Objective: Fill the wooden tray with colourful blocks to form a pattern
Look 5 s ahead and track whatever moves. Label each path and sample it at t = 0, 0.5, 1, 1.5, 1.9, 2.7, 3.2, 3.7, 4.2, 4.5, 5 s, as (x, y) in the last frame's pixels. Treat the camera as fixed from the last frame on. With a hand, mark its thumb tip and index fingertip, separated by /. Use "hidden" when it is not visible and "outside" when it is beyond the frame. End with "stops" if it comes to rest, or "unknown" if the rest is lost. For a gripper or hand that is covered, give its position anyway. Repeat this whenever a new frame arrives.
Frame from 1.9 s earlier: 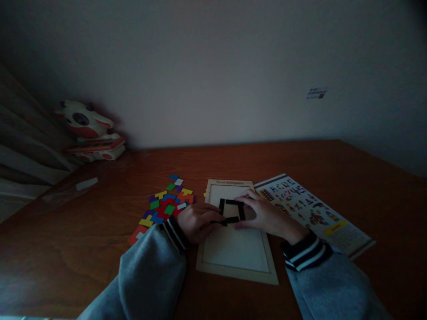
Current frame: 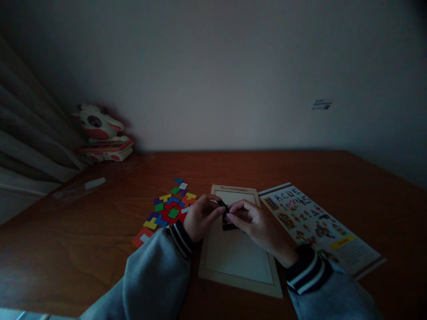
black bar block: (223, 206) (195, 200) stops
left hand: (225, 210)/(221, 202) (192, 196)/(196, 190) (224, 228)/(227, 215) (225, 230)/(231, 224) (224, 230)/(230, 225) (224, 230)/(230, 225) (226, 230)/(231, 225) (227, 230)/(232, 225) (226, 230)/(231, 226) (226, 229)/(231, 225) (218, 214)/(223, 209)
right hand: (230, 216)/(231, 213) (239, 217)/(239, 206) (236, 228)/(233, 211) (231, 232)/(236, 226) (245, 236)/(244, 217) (243, 224)/(242, 214) (237, 208)/(235, 207) (235, 209)/(233, 208) (243, 206)/(242, 203) (243, 209)/(242, 205) (244, 205)/(243, 205)

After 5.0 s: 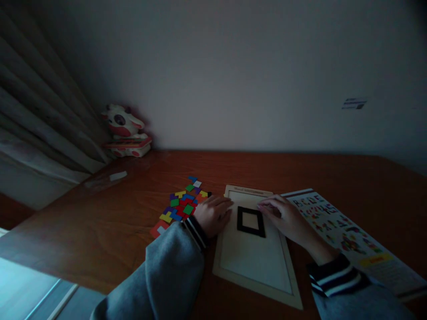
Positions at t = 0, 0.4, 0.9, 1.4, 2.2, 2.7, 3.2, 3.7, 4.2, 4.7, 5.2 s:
left hand: (232, 213)/(237, 208) (194, 194)/(202, 189) (198, 192)/(200, 193) (199, 190)/(202, 189) (239, 212)/(242, 208) (237, 216)/(244, 213) (237, 217)/(244, 215) (238, 217)/(244, 213) (239, 218)/(244, 213) (244, 223)/(247, 217) (248, 232)/(247, 217)
right hand: (259, 206)/(257, 206) (260, 206)/(258, 206) (261, 206)/(259, 206) (261, 205)/(258, 205) (251, 213)/(247, 208) (251, 216)/(247, 212) (252, 216)/(247, 211) (252, 213)/(249, 209) (251, 215)/(248, 212) (254, 211)/(251, 209) (255, 210)/(249, 208)

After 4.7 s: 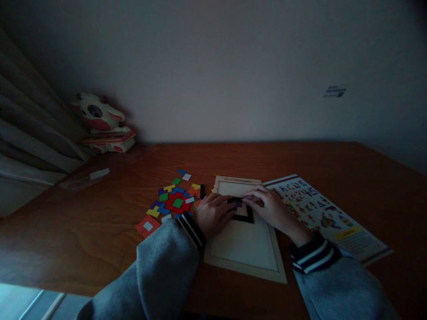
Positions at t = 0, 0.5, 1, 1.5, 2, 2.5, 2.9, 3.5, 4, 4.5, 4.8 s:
left hand: (234, 212)/(237, 207) (239, 220)/(237, 207) (238, 219)/(237, 206) (231, 209)/(232, 201) (198, 191)/(199, 186) (222, 205)/(226, 199) (228, 217)/(232, 207) (230, 219)/(232, 209) (232, 217)/(232, 206) (232, 222)/(232, 214) (232, 222)/(232, 214)
right hand: (244, 200)/(241, 198) (245, 199)/(240, 198) (245, 199)/(240, 198) (245, 197)/(242, 197) (245, 197)/(242, 198) (243, 201)/(239, 199) (241, 208)/(236, 204) (237, 212)/(238, 204) (237, 211)/(237, 207) stops

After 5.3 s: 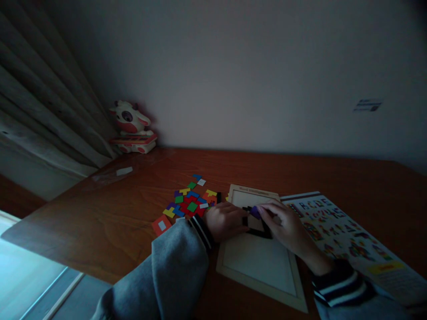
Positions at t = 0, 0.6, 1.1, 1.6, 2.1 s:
purple block: (256, 212) (215, 193) (201, 193) stops
left hand: (249, 230)/(248, 217) (217, 193)/(218, 190) (193, 208)/(193, 204) (195, 209)/(197, 202) (196, 197)/(202, 196)
right hand: (259, 212)/(255, 212) (258, 213)/(252, 205) (258, 211)/(252, 205) (258, 211)/(252, 205) (262, 207)/(258, 204)

